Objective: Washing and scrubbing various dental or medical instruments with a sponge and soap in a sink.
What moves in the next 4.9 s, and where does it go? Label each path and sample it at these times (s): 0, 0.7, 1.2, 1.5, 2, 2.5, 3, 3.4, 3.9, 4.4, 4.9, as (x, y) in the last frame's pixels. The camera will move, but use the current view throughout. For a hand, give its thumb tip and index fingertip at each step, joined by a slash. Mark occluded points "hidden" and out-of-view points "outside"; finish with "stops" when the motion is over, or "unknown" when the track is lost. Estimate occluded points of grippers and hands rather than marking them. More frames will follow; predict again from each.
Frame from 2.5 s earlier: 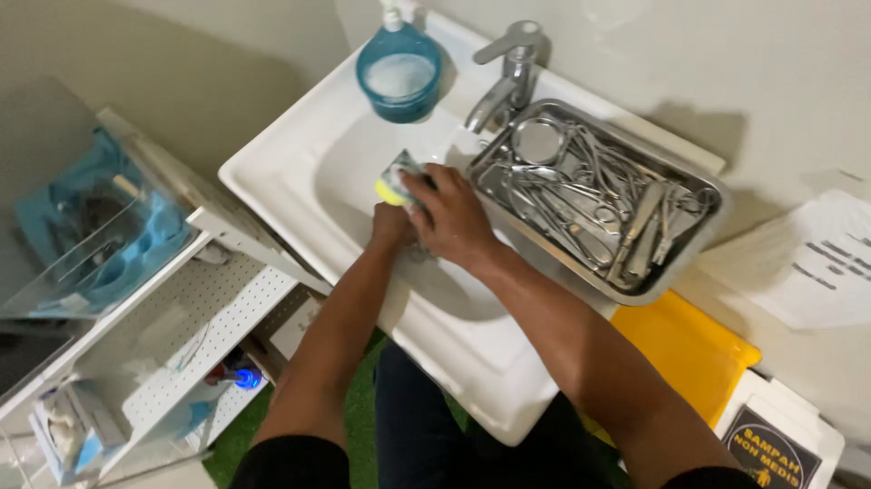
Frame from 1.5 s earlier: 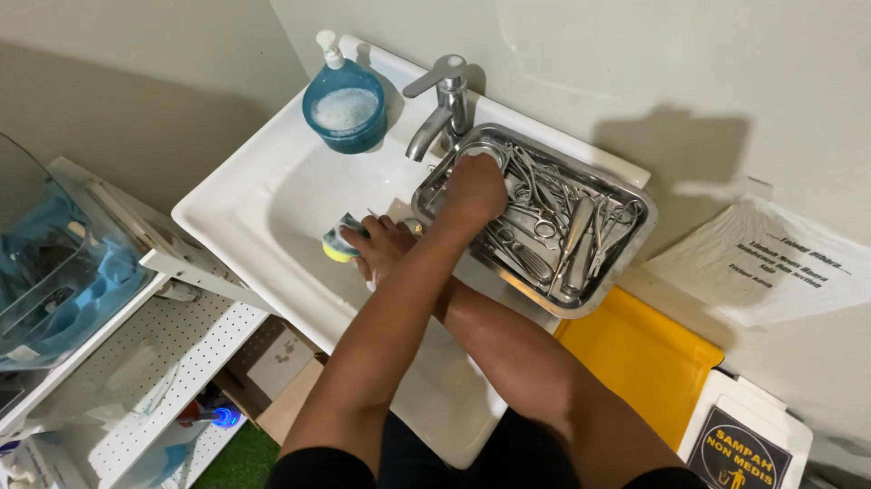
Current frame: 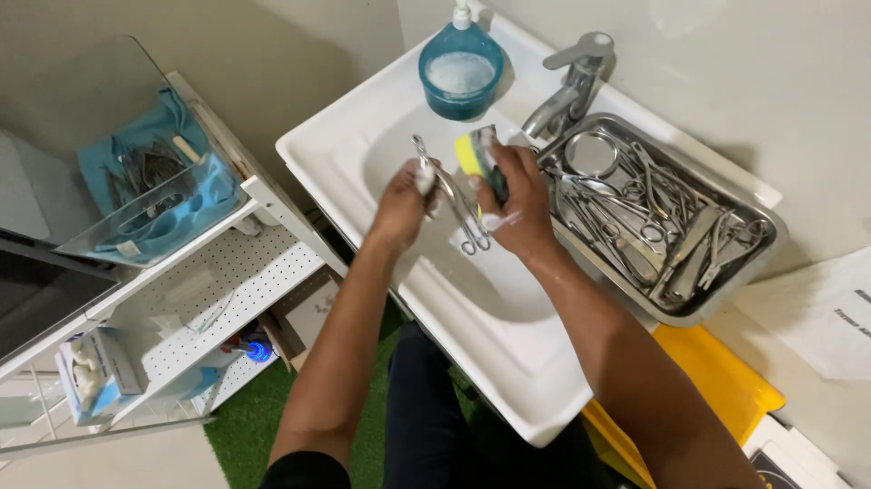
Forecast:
yellow and green sponge: (480, 159) (451, 172) (448, 203) (452, 189) (457, 175) (503, 135) (467, 173) (508, 137) (469, 173) (514, 217) (497, 218)
steel dental forceps: (446, 186) (443, 207) (436, 167) (456, 213) (451, 212) (458, 188) (467, 207) (463, 182) (449, 159) (459, 176) (450, 176)
left hand: (429, 174)/(439, 167) (441, 181)/(450, 174) (406, 170)/(424, 163) (431, 184)/(448, 173) (438, 184)/(452, 177) (448, 181)/(464, 184) (451, 188)/(466, 182) (451, 183)/(462, 181) (446, 185)/(459, 176) (450, 193)/(457, 171) (439, 185)/(447, 171)
right hand: (476, 179)/(488, 143) (465, 204)/(450, 179) (455, 214)/(457, 187) (466, 205)/(455, 182) (467, 196)/(463, 173) (496, 165)/(491, 144) (482, 196)/(469, 174) (506, 165)/(504, 143) (489, 200)/(463, 178) (534, 217)/(504, 209) (514, 224)/(499, 204)

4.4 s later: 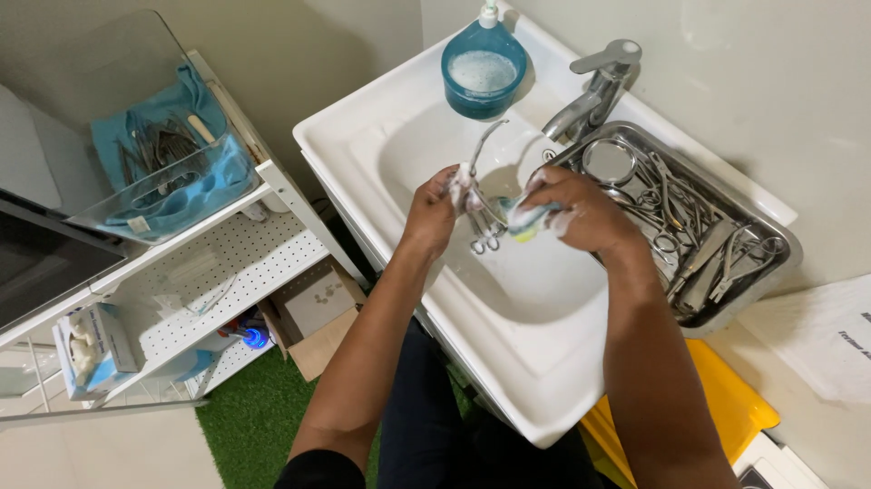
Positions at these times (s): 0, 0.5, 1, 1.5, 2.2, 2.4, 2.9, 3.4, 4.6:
yellow and green sponge: (528, 217) (510, 218) (494, 193) (540, 133) (465, 194) (501, 159) (494, 167) (503, 157) (509, 165)
steel dental forceps: (472, 174) (462, 173) (483, 198) (485, 183) (451, 219) (469, 203) (471, 209) (470, 202) (465, 200)
left hand: (462, 190)/(470, 168) (451, 182)/(460, 168) (472, 190)/(480, 183) (474, 189)/(481, 188) (439, 173)/(463, 180) (481, 194)/(492, 190) (454, 171)/(488, 178) (455, 176)/(477, 181) (454, 179)/(471, 187)
right hand: (548, 218)/(519, 209) (526, 225)/(513, 203) (498, 188)/(498, 169) (544, 144)/(560, 113) (473, 219)/(468, 191) (503, 189)/(497, 162) (508, 195)/(490, 177) (502, 187)/(506, 160) (516, 183)/(517, 157)

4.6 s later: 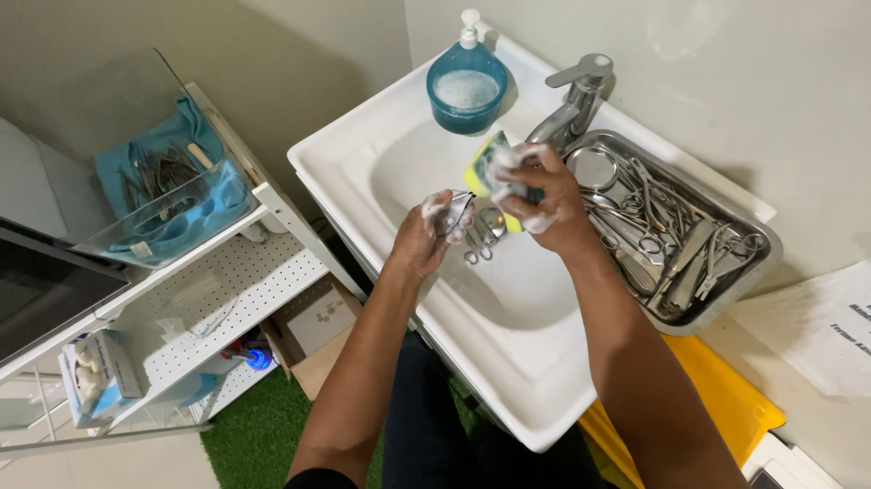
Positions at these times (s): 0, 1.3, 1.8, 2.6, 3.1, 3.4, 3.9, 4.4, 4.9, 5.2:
yellow and green sponge: (495, 175) (484, 155) (513, 143) (559, 135) (672, 133) (640, 154) (671, 180) (637, 182) (651, 178) (665, 177)
steel dental forceps: (459, 211) hidden (451, 232) stops
steel dental forceps: hidden hidden hidden hidden (555, 169) (549, 158) (553, 146) (578, 122) (525, 172) (520, 260)
left hand: (446, 191)/(463, 198) (491, 192)/(483, 174) (557, 158)/(544, 147) (541, 188)/(545, 171) (538, 180)/(533, 185) (533, 170)/(536, 166) (539, 157)/(539, 144) (578, 129)/(580, 122) (507, 143)/(522, 145) (524, 206)/(527, 222)
right hand: (503, 192)/(502, 167) (482, 191)/(483, 159) (503, 183)/(510, 159) (541, 164)/(565, 131) (683, 137)/(703, 115) (663, 143)/(663, 127) (679, 171)/(688, 151) (638, 178)/(659, 154) (652, 175)/(668, 154) (671, 173)/(676, 156)

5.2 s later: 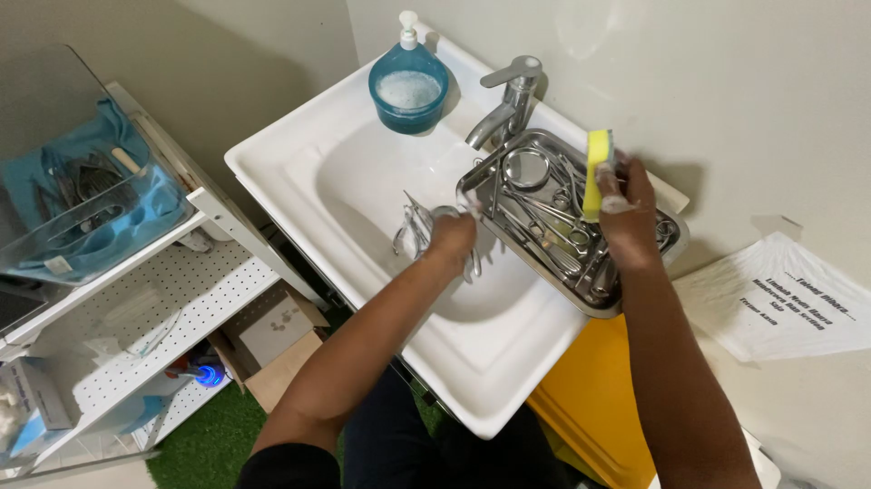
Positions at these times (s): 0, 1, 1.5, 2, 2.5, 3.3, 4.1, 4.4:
yellow and green sponge: (599, 174) (662, 169) (550, 188) (426, 207) (430, 221) (415, 220) (412, 249) (415, 236)
steel dental forceps: (472, 258) (483, 267) (453, 238) (412, 237) (414, 233) (409, 226) (406, 252) (416, 251)
left hand: (473, 206)/(477, 221) (492, 212)/(492, 234) (447, 209)/(464, 207) (403, 203)/(431, 197) (400, 209)/(416, 202) (395, 189)/(421, 198) (365, 186)/(401, 186) (383, 178)/(421, 174)
right hand: (604, 170)/(608, 154) (675, 161)/(676, 151) (564, 187)/(561, 162) (426, 225)/(427, 191) (437, 250)/(420, 230) (429, 255)/(409, 239) (419, 244)/(406, 224) (423, 227)/(411, 214)

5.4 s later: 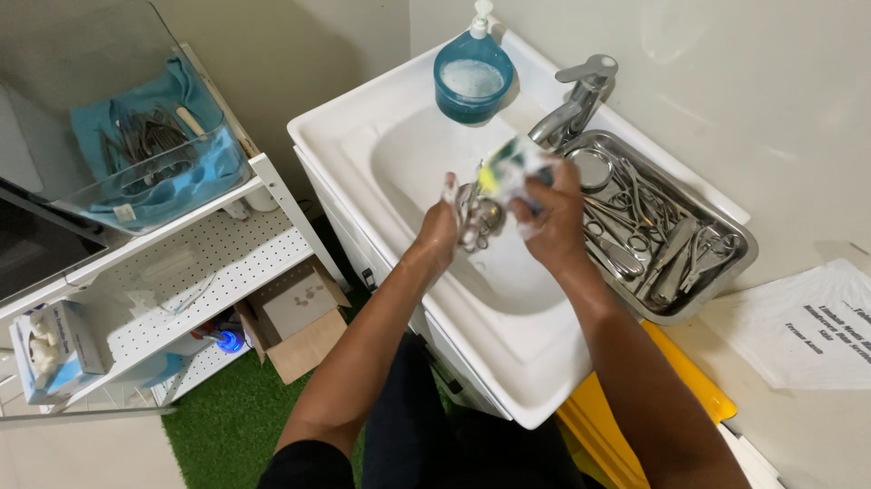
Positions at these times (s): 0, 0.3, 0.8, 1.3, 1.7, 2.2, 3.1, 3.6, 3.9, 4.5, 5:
yellow and green sponge: (514, 168) (531, 162) (546, 147) (548, 150) (538, 153) (538, 157) (517, 200) (530, 207) (541, 196) (540, 187) (536, 188)
steel dental forceps: (468, 206) (484, 220) (486, 213) (496, 195) (493, 193) (481, 180) (482, 167) (492, 176) (489, 175) (480, 177) (484, 180)
left hand: (454, 174)/(486, 191) (476, 194)/(493, 210) (482, 196)/(495, 201) (476, 191)/(490, 189) (481, 194)/(493, 184) (476, 203)/(483, 179) (476, 209)/(483, 171) (474, 228)/(491, 194) (473, 228)/(491, 189) (468, 220)/(477, 185) (470, 217)/(477, 188)
right hand: (513, 202)/(509, 187) (521, 192)/(521, 191) (537, 174)/(538, 155) (538, 177)/(532, 166) (530, 187)/(517, 177) (520, 186)/(516, 182) (518, 211)/(514, 176) (546, 198)/(529, 186) (559, 198)/(539, 182) (557, 192)/(568, 162) (527, 197)/(544, 163)

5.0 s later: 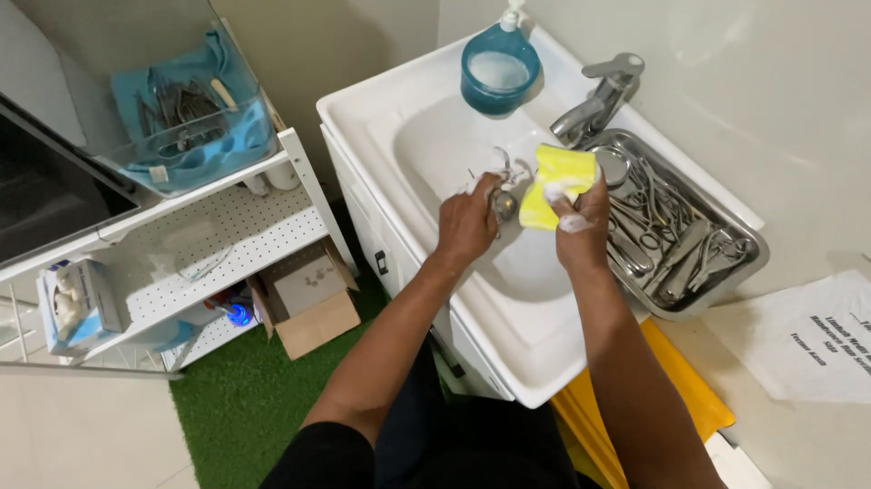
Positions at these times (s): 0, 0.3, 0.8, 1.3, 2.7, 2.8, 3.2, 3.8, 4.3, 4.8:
yellow and green sponge: (558, 185) (552, 193) (532, 196) (566, 181) (504, 244) (509, 243) (530, 196) (485, 209) (561, 185) (566, 180)
steel dental forceps: (506, 174) (516, 184) (505, 207) (502, 174) (457, 186) (450, 182) (465, 191) (462, 238) (470, 170) (481, 153)
left hand: (489, 209)/(498, 180) (495, 215)/(510, 190) (491, 214)/(506, 195) (485, 182)/(490, 172) (445, 171)/(463, 171) (435, 163)/(456, 165) (443, 170)/(466, 160) (471, 195)/(486, 196) (465, 159)/(472, 162) (472, 145)/(482, 150)
right hand: (548, 193)/(568, 161) (549, 196)/(555, 162) (531, 202)/(539, 170) (561, 192)/(606, 160) (504, 235)/(495, 207) (506, 241)/(494, 215) (528, 192)/(551, 162) (504, 205)/(500, 183) (573, 186)/(582, 166) (579, 183)/(592, 164)

